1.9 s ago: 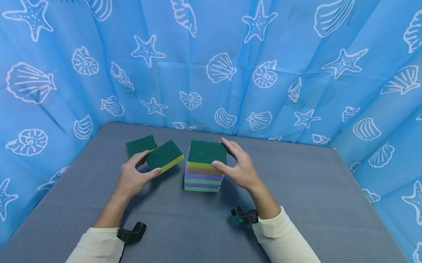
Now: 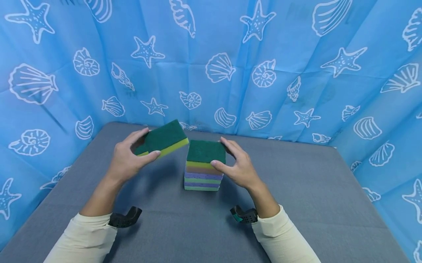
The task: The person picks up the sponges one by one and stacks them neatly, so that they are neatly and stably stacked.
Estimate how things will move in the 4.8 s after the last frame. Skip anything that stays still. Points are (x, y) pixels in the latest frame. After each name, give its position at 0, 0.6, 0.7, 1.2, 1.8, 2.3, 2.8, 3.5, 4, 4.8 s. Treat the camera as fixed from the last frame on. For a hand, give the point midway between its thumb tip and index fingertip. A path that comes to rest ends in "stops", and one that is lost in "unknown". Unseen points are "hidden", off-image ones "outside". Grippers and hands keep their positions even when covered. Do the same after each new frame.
green and yellow sponge: (166, 139) (182, 136) (184, 137) (196, 137) (205, 141) (207, 144) stops
left hand: (158, 140) (173, 137) (175, 137) (188, 137) (197, 138) (200, 139) stops
right hand: (221, 151) (221, 151) (221, 151) (221, 150) (220, 150) (220, 150) (220, 150) (221, 150) (224, 148) (224, 138)

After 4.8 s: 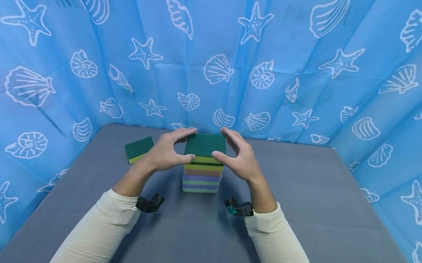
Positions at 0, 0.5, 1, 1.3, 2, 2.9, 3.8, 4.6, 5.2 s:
left hand: (200, 143) (199, 141) (185, 131) (171, 127) (146, 127) (136, 140) (136, 151) stops

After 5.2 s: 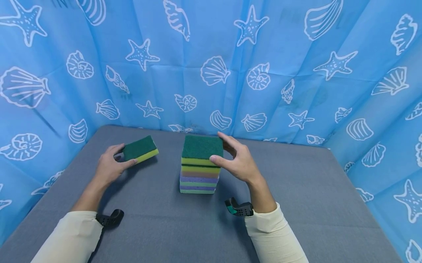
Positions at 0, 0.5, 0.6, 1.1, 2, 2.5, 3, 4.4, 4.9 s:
green and yellow sponge: (140, 150) (141, 146) (141, 146) (146, 141) (162, 137) (182, 137) (194, 139) (208, 144) (210, 145)
left hand: (134, 152) (135, 148) (135, 146) (139, 142) (153, 136) (168, 135) (179, 136) (195, 139) (196, 139)

